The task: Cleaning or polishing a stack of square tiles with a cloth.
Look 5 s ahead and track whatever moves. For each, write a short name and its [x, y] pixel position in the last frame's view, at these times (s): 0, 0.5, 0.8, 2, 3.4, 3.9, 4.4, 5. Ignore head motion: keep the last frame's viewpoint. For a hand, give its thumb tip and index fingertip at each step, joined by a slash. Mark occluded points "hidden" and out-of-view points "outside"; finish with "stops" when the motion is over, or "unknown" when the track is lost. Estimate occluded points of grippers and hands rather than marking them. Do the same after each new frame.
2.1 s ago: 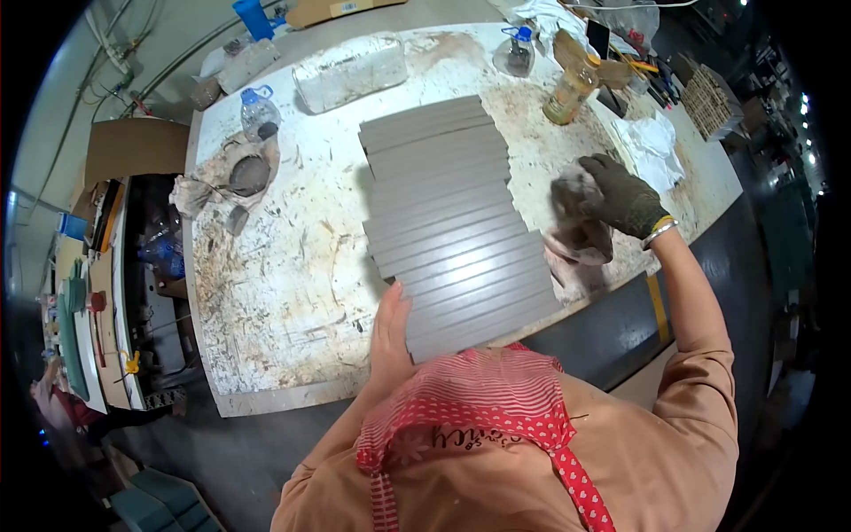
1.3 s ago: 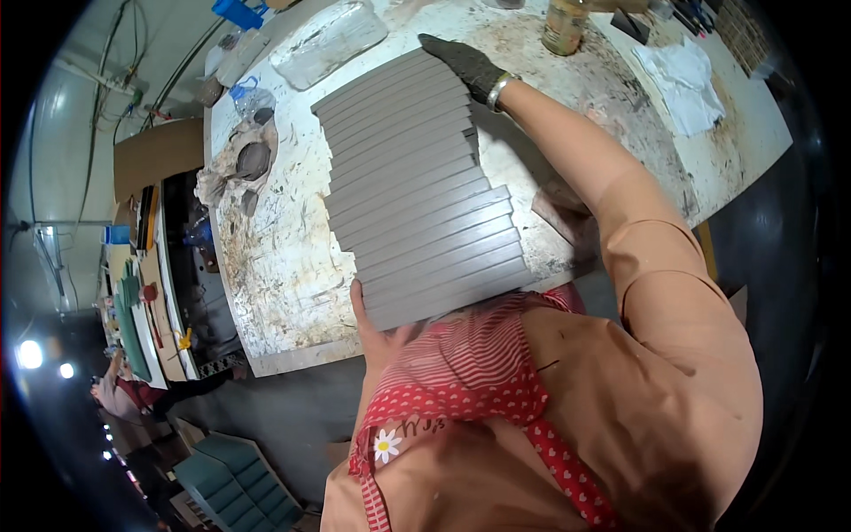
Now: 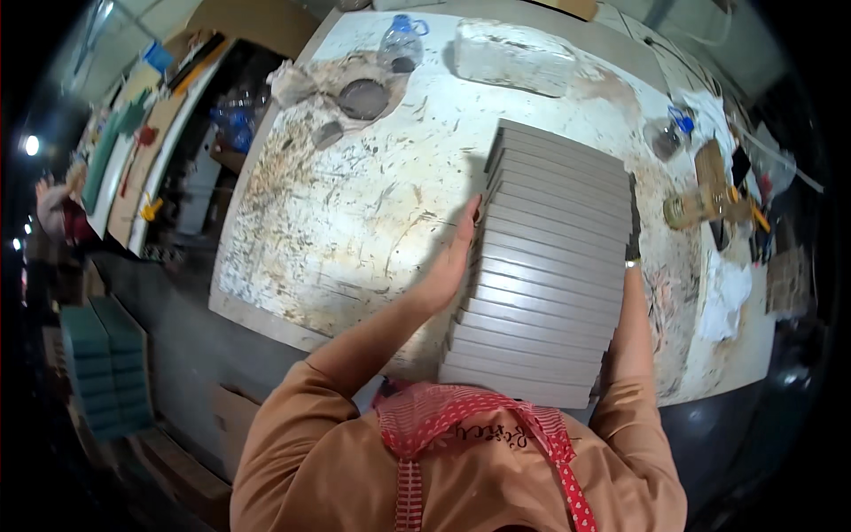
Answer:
stack of grey-brown tiles: [543, 266] [568, 274] [603, 308] [489, 275] [494, 260] [488, 265] [460, 235] [460, 242]
left hand: [463, 212]/[476, 203] [517, 147]/[528, 153] [566, 171]/[579, 178] [412, 378]/[439, 317] [352, 356]/[364, 247] [413, 283]/[428, 239] [487, 397]/[511, 348] [353, 341]/[371, 323]
right hand: [624, 187]/[601, 175] [652, 263]/[638, 244] [688, 251]/[677, 233] [501, 120]/[531, 109] [484, 108]/[507, 97] [504, 114]/[522, 87] [505, 111]/[523, 86] [525, 125]/[545, 91]

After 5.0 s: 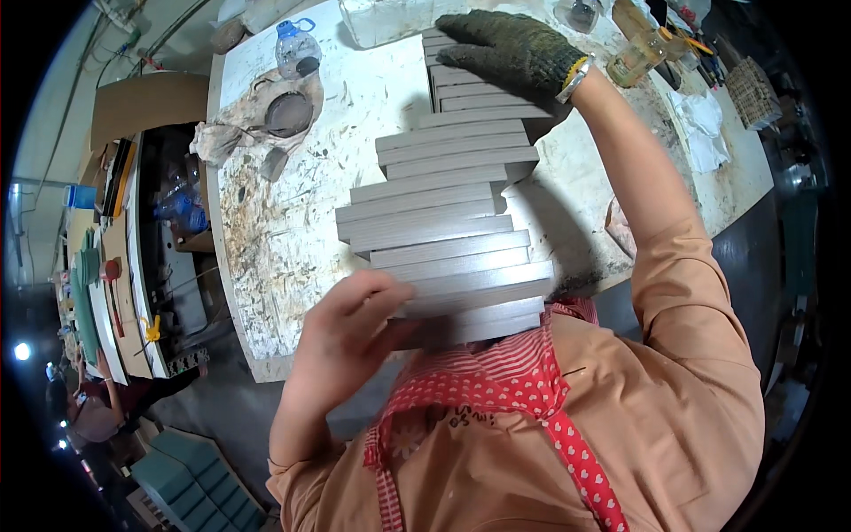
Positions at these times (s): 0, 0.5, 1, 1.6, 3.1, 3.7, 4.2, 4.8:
stack of grey-brown tiles: [452, 186] [452, 189] [448, 180] [483, 162] [479, 164] [490, 156] [483, 176] [486, 182]
left hand: [405, 328]/[412, 301] [351, 316]/[352, 304] [339, 219]/[350, 189] [401, 226]/[411, 200] [403, 274]/[392, 230] [366, 108]/[383, 94] [391, 42]/[424, 48] [384, 51]/[418, 50]
right hand: [453, 57]/[454, 20] [518, 32]/[509, 20] [558, 33]/[517, 33] [539, 35]/[508, 36] [540, 29]/[505, 34] [544, 46]/[505, 45] [540, 93]/[540, 60] [511, 323]/[535, 268]

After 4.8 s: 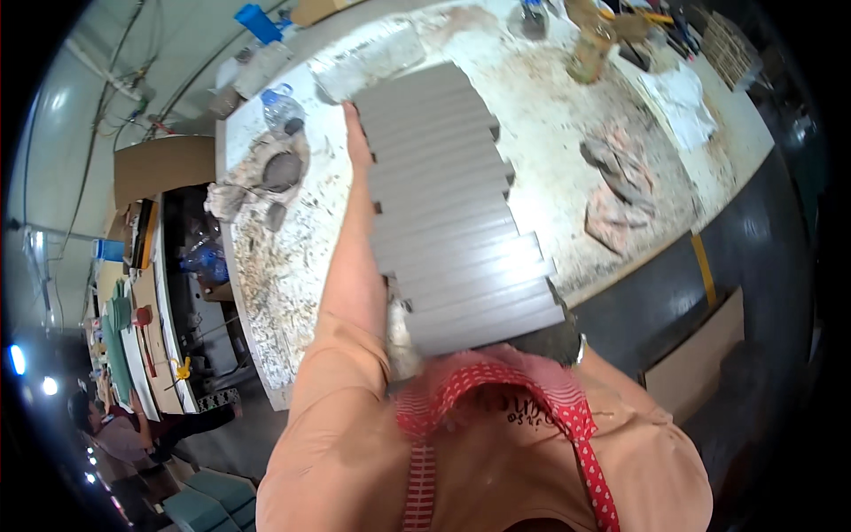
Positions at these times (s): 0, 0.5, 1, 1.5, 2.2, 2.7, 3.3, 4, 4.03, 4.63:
stack of grey-brown tiles: [445, 206] [416, 125] [414, 128] [407, 130] [393, 107] [404, 115] [413, 120] [416, 127] [418, 128] [430, 142]
left hand: [340, 106]/[373, 97] [310, 69]/[340, 59] [326, 83]/[357, 79] [318, 78]/[331, 90] [394, 242]/[378, 221] [369, 196]/[363, 188] [330, 129]/[339, 127] [332, 93]/[358, 96] [332, 88]/[358, 91] [328, 79]/[360, 81]
right hand: [491, 337]/[507, 280] [475, 254]/[479, 220] [462, 36]/[447, 41] [398, 41]/[388, 52] [518, 174]/[508, 148] [498, 89]/[470, 94] [450, 52]/[430, 62] [412, 55]/[398, 59] [407, 62]/[396, 60] [411, 79]/[404, 79]

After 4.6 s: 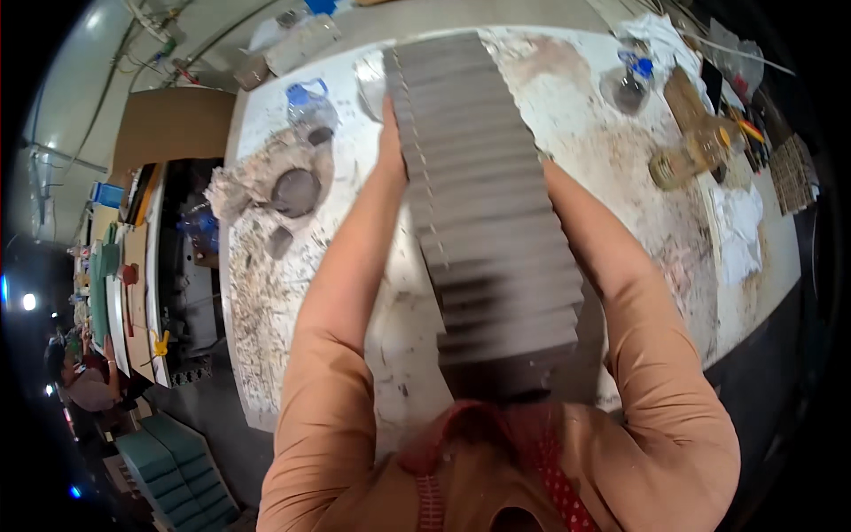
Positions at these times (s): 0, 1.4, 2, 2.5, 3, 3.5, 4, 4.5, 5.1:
stack of grey-brown tiles: [485, 213] [484, 232] [494, 212] stops
stained pinkish cloth: [681, 266] [681, 266] [531, 283] [618, 216] [531, 125] [505, 80] [440, 79] [416, 77] [535, 56]
left hand: [386, 94]/[423, 102] [485, 344]/[442, 294] [479, 343]/[433, 292] [493, 350]/[440, 294] [501, 353]/[446, 297] [451, 234]/[397, 184] [461, 205]/[449, 165] [450, 207]/[447, 175] [458, 207]/[454, 175]
right hand: [485, 123]/[475, 116] [606, 313]/[612, 296] [544, 311]/[556, 254] [604, 267]/[602, 209] [555, 190]/[545, 145] [512, 130]/[524, 95] [474, 130]/[449, 89] [445, 90]/[424, 59] [542, 55]/[534, 37]

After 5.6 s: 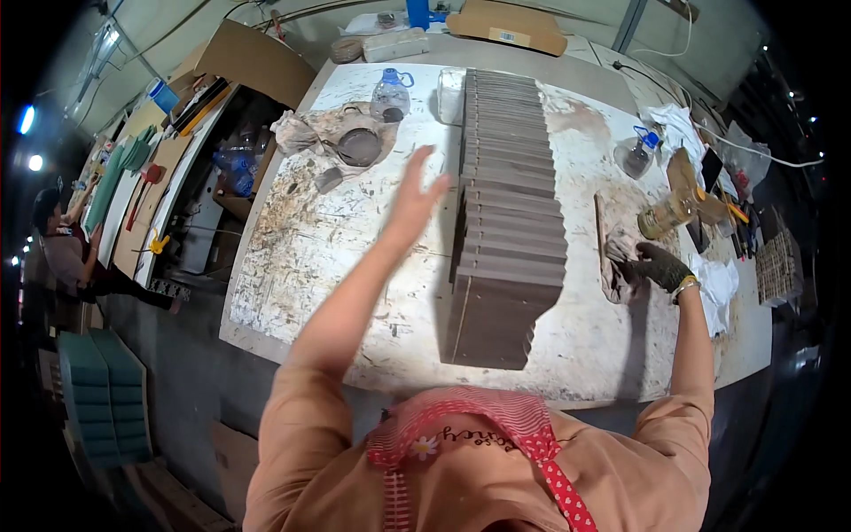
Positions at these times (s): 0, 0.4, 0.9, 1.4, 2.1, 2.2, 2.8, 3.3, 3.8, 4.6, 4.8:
small grey sponge block: [328, 180] [328, 180] [343, 175] [326, 214] [365, 194] [370, 195] [359, 212] [372, 224] [360, 228] [383, 224] [390, 221]
left hand: [440, 180]/[428, 155] [304, 179]/[302, 182] [347, 185]/[336, 172] [310, 211]/[334, 201] [326, 163]/[326, 158] [328, 177]/[328, 172] [331, 205]/[331, 197] [237, 207]/[235, 212] [298, 197]/[302, 196] [310, 147]/[312, 148] [327, 139]/[325, 141]
right hand: [632, 263]/[641, 241] [644, 256]/[649, 232] [364, 350]/[361, 327] [344, 220]/[328, 229] [361, 195]/[370, 189] [364, 199]/[375, 191] [354, 216]/[367, 209] [388, 221]/[363, 228] [369, 224]/[362, 217] [401, 219]/[376, 224] [403, 215]/[384, 224]

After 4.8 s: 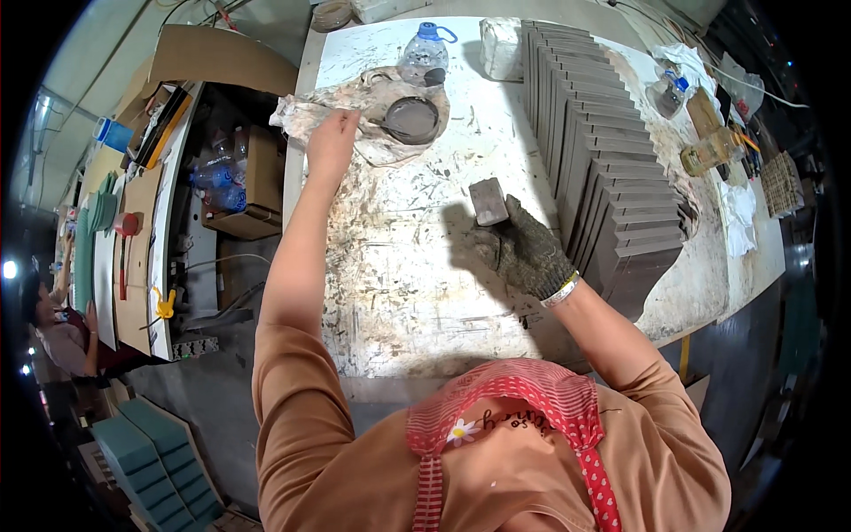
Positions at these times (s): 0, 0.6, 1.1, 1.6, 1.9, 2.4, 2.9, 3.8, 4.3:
small grey sponge block: [488, 202] [469, 170] [448, 115] [424, 110] [424, 108] [424, 118] [425, 118] [421, 122] [400, 116]
thin metal spatula: [378, 125] [409, 123] [394, 129] [385, 119] [383, 116] [398, 119] [407, 122] [408, 122] [392, 133]
left hand: [360, 116]/[352, 120] [399, 116]/[391, 118] [379, 121]/[383, 131] [368, 122]/[369, 133] [366, 121]/[368, 133] [383, 128]/[388, 134] [389, 139]/[397, 145] [389, 143]/[398, 149] [380, 137]/[388, 143]
right hand: [515, 194]/[481, 206] [473, 176]/[465, 171] [451, 124]/[463, 108] [427, 120]/[425, 101] [430, 116]/[426, 101] [441, 108]/[426, 120] [440, 105]/[426, 119] [435, 108]/[413, 123] [412, 119]/[415, 93]

